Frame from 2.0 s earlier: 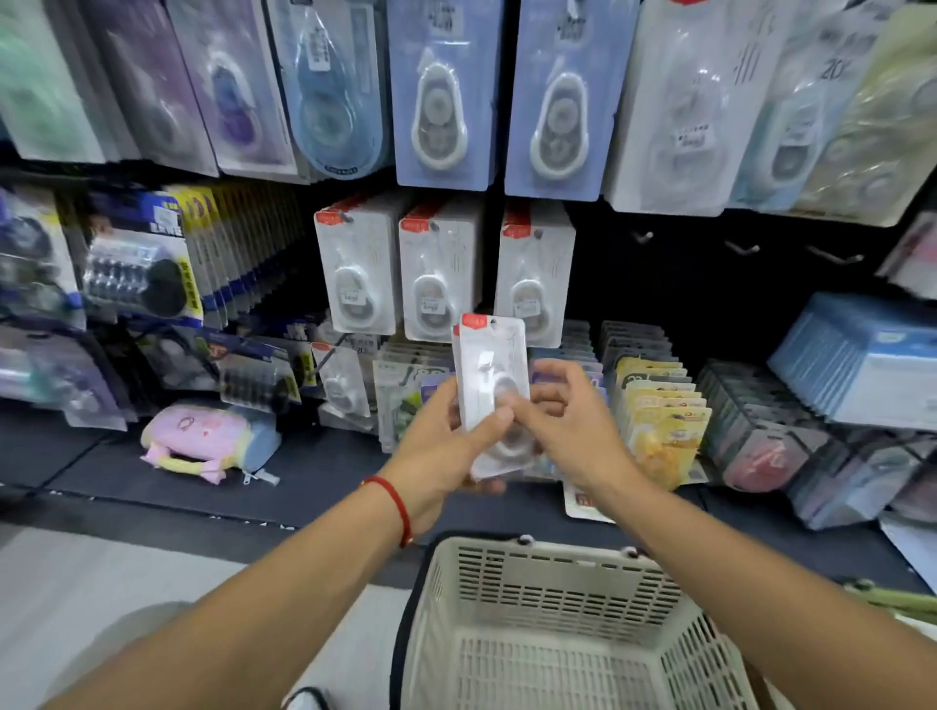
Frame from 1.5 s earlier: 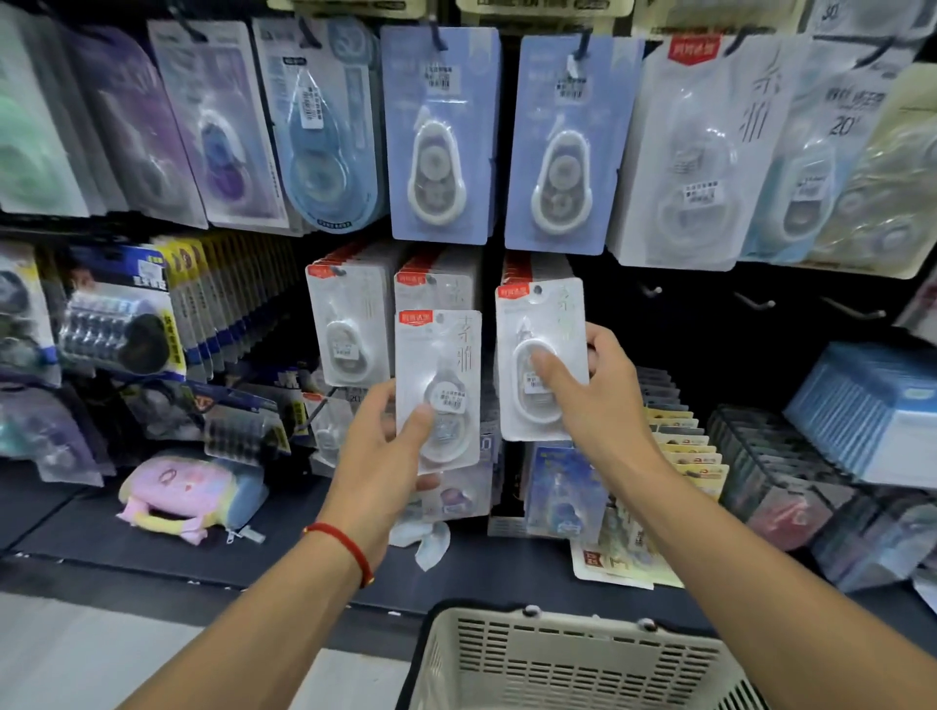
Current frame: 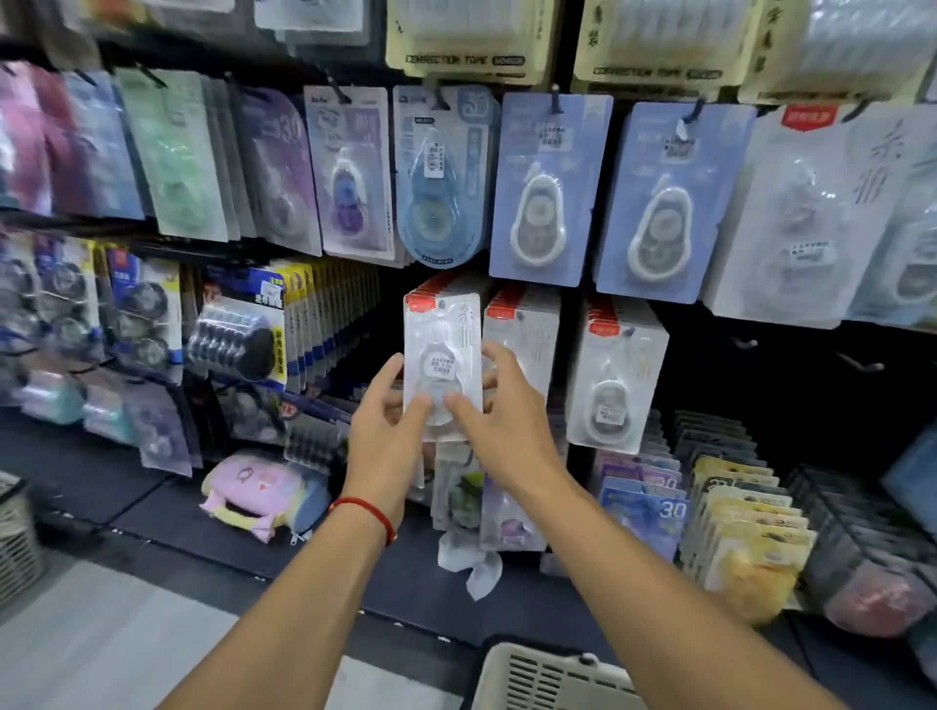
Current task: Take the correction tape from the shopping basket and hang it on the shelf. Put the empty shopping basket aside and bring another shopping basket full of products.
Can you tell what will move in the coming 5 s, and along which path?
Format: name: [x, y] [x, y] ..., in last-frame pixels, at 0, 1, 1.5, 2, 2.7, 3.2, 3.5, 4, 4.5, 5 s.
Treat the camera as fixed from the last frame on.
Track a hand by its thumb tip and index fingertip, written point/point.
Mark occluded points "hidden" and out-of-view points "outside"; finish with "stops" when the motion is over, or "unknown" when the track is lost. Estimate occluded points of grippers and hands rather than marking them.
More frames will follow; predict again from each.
white correction tape pack with red label: [442, 363] [421, 373] stops
beige shopping basket: [564, 685] [564, 685] outside outside outside [365, 679] stops
left hand: [424, 389]/[410, 349] [433, 439]/[439, 368] outside/[509, 645] outside/[451, 672] outside outside outside outside outside outside/[689, 635]
right hand: [447, 390]/[472, 340] [576, 458]/[558, 403] outside/[764, 686] outside outside outside outside outside outside [904, 673]/[907, 677]

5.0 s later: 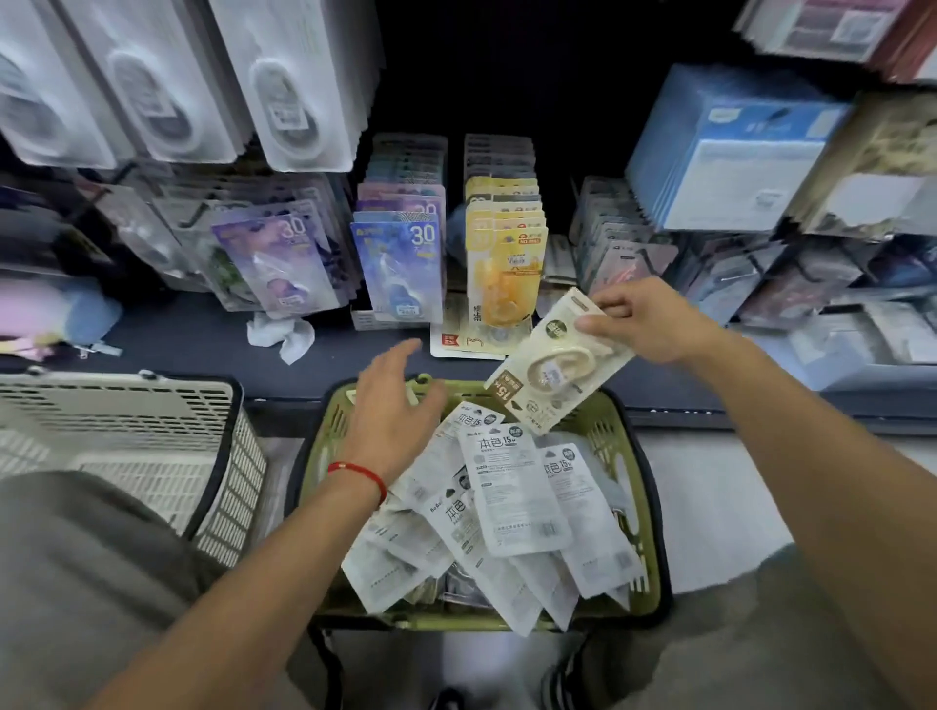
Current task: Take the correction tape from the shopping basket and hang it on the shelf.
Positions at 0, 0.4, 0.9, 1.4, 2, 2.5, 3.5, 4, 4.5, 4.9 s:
cream 15M correction tape pack: [559, 362] [480, 290] [419, 363] [416, 379] [392, 352] [378, 289] outside [16, 9] [92, 20] [182, 111]
cream 15M correction tape pack: [512, 487] [512, 487] [497, 454] [502, 383] [445, 385] [432, 322] [207, 94] [229, 112] [305, 125] [410, 70]
cream 15M correction tape pack: [590, 520] [590, 520] [590, 520] [590, 520] [524, 454] [500, 305] [337, 22] [391, 25] outside outside
left hand: [439, 381]/[415, 337] [434, 316]/[403, 326] [415, 380]/[409, 350] [448, 373]/[421, 364] [453, 400]/[416, 364] [456, 338]/[421, 312] [238, 133]/[139, 88] [266, 155]/[174, 104] [314, 162]/[233, 108] [283, 160]/[231, 131]
right hand: [574, 324]/[572, 325] [535, 297]/[525, 287] [456, 515]/[500, 446] [520, 400]/[510, 358] [553, 490]/[536, 458] [531, 297]/[516, 300] [408, 57]/[435, 50] [439, 53]/[457, 30] [341, 143]/[355, 135] [416, 51]/[440, 53]

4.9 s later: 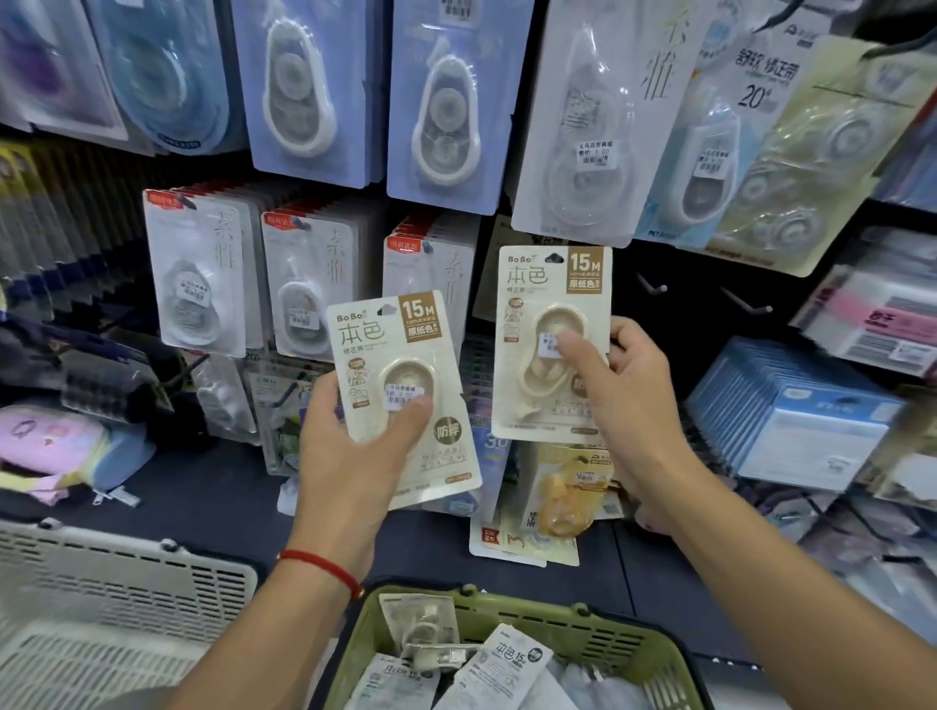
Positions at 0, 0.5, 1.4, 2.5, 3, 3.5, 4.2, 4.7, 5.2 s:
cream 15M correction tape pack: [403, 398] [405, 392] [497, 393] [522, 290] [531, 350] stops
cream 15M correction tape pack: [552, 344] [536, 332] [531, 265] hidden hidden hidden hidden hidden hidden
cream 15M correction tape pack: outside outside outside outside outside outside [569, 631] [532, 611] [506, 536]
cream 15M correction tape pack: outside outside outside outside outside outside [548, 676] [506, 660] [532, 597]
cream 15M correction tape pack: outside outside outside outside outside outside outside outside [597, 605]
left hand: [424, 397]/[386, 369] [422, 410]/[372, 370] [501, 425]/[459, 351] [440, 432]/[451, 348] [451, 650]/[468, 576] outside [496, 667]/[499, 628] [472, 658]/[460, 593] [512, 579]/[514, 543]
right hand: [560, 332]/[569, 327] [539, 358]/[553, 344] [513, 411]/[508, 386] [529, 301]/[545, 294] [539, 679]/[542, 641] outside outside/[574, 682] outside [582, 577]/[577, 561]

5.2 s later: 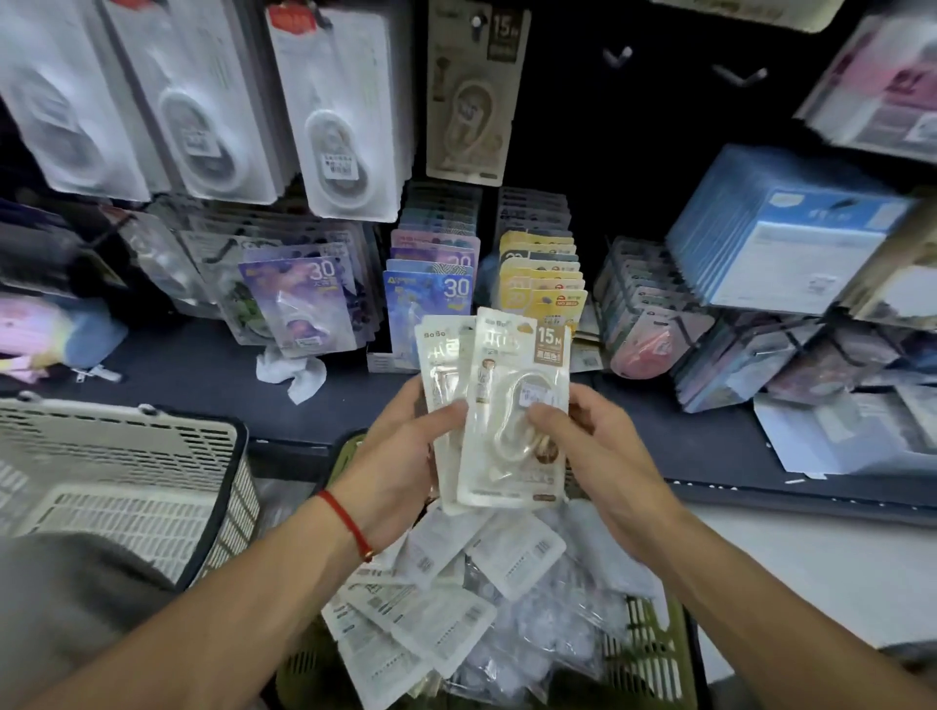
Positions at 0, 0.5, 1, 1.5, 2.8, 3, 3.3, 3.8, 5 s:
cream 15M correction tape pack: [425, 351] [287, 152] [101, 107] [126, 101] [267, 204] [279, 201] [262, 170] [305, 188] [472, 105]
cream 15M correction tape pack: [445, 403] [355, 225] [245, 198] [272, 200] [473, 140] [469, 130] [469, 142] [461, 81] hidden
cream 15M correction tape pack: [515, 408] [458, 232] [447, 137] [466, 98] outside outside outside hidden hidden
left hand: [463, 410]/[467, 380] [391, 242]/[368, 204] [266, 195]/[222, 166] [284, 207]/[259, 176] [322, 246]/[280, 201] [325, 246]/[264, 193] [307, 229]/[248, 173] [336, 245]/[289, 178] [371, 282]/[374, 196]
right hand: [530, 404]/[526, 390] [489, 241]/[486, 217] [479, 127]/[489, 121] [490, 121]/[511, 120] [498, 137]/[509, 136] [488, 132]/[507, 126] [490, 139]/[502, 143] [445, 157]/[453, 158] [487, 128]/[518, 138]

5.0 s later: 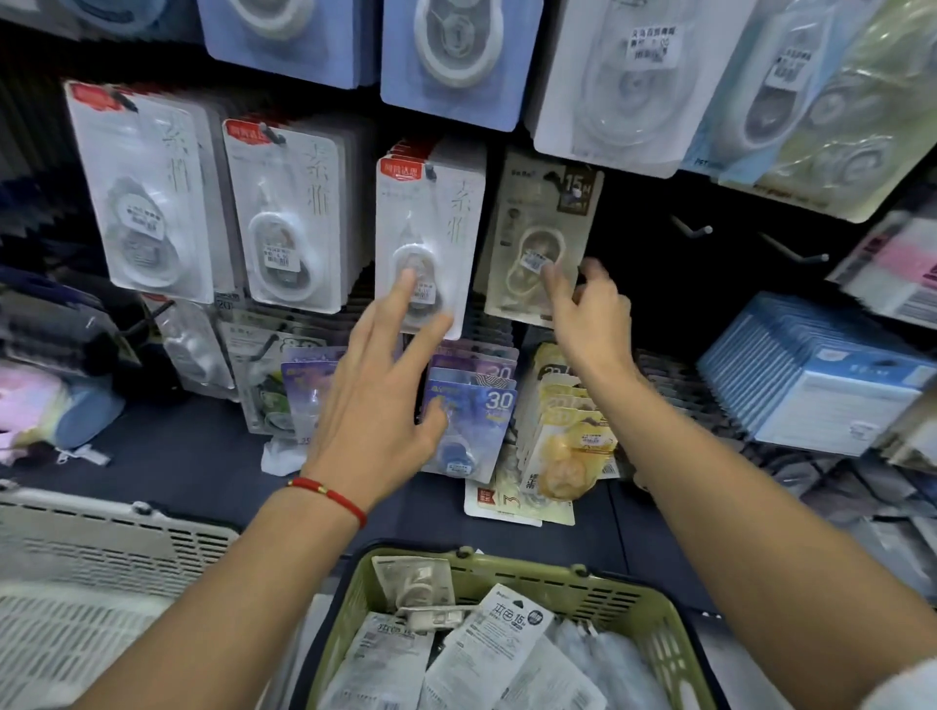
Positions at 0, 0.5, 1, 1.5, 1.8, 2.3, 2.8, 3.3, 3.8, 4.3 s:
cream 15M correction tape pack: [542, 242] [535, 213] [534, 250] stops
cream 15M correction tape pack: [488, 647] [488, 647] [488, 647] [531, 666] [528, 665] [483, 638] outside [264, 644] [359, 538] [465, 381]
cream 15M correction tape pack: [553, 679] [553, 679] [553, 679] outside outside [566, 668] [409, 688] [323, 632] [403, 526] [478, 392]
cream 15M correction tape pack: [438, 618] [438, 618] [438, 618] [438, 618] [438, 618] [441, 608] [445, 598] [448, 588] [450, 557] [441, 505]
left hand: [430, 401]/[445, 318] [417, 401]/[446, 311] [407, 428]/[430, 358] outside/[475, 664] [453, 684]/[468, 653] [387, 625]/[420, 605] [408, 664]/[390, 632] [331, 617]/[288, 597] [398, 548]/[375, 509] [409, 449]/[385, 392]
right hand: [550, 261]/[570, 267] [534, 309]/[524, 244] [550, 342]/[539, 305] outside/[539, 606] outside/[543, 606] [573, 653]/[548, 627] [436, 671]/[433, 661] [449, 585]/[447, 586] [478, 438]/[470, 455] [465, 489]/[454, 377]

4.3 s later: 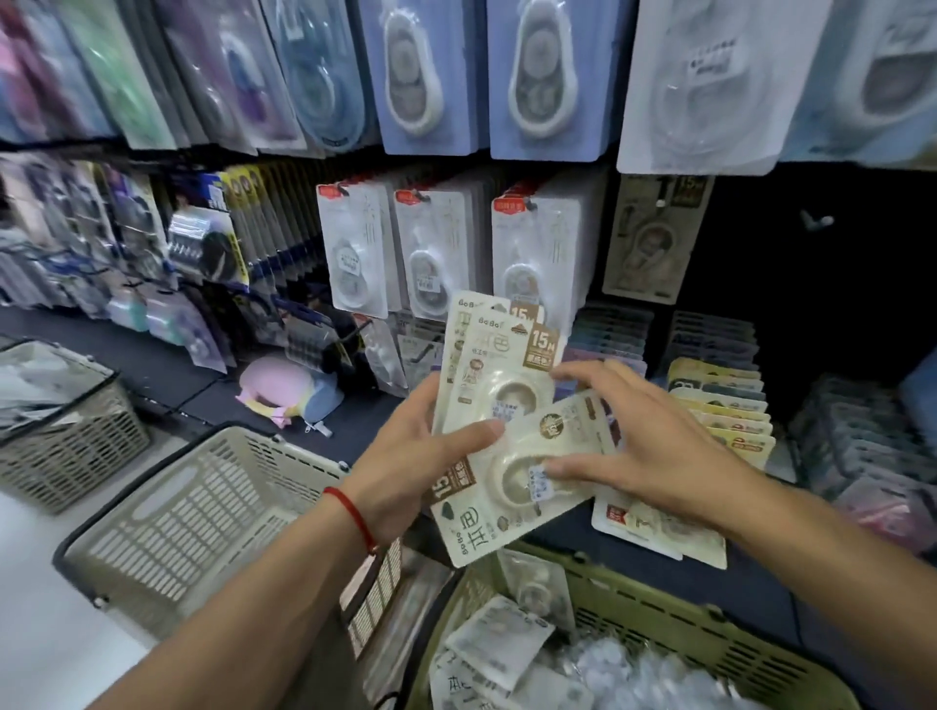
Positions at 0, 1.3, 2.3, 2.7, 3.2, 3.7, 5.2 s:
cream 15M correction tape pack: [458, 344] [408, 222] [519, 286] [511, 274] [632, 300] [648, 296] [650, 251]
cream 15M correction tape pack: [505, 366] [501, 263] [684, 278] [670, 282] [719, 162] [719, 162] hidden
cream 15M correction tape pack: [520, 479] [652, 304] [675, 180] [675, 180] hidden hidden hidden
left hand: [499, 429]/[486, 384] [501, 297]/[470, 265] [540, 320]/[517, 289] [525, 316]/[512, 280] [606, 350]/[581, 297] [583, 374]/[591, 299] [472, 651]/[510, 601]
right hand: [541, 469]/[542, 374] [654, 321]/[686, 296] [671, 319]/[682, 293] [658, 308]/[681, 294] [633, 327]/[637, 295] [651, 311]/[677, 287] [564, 665]/[557, 625]

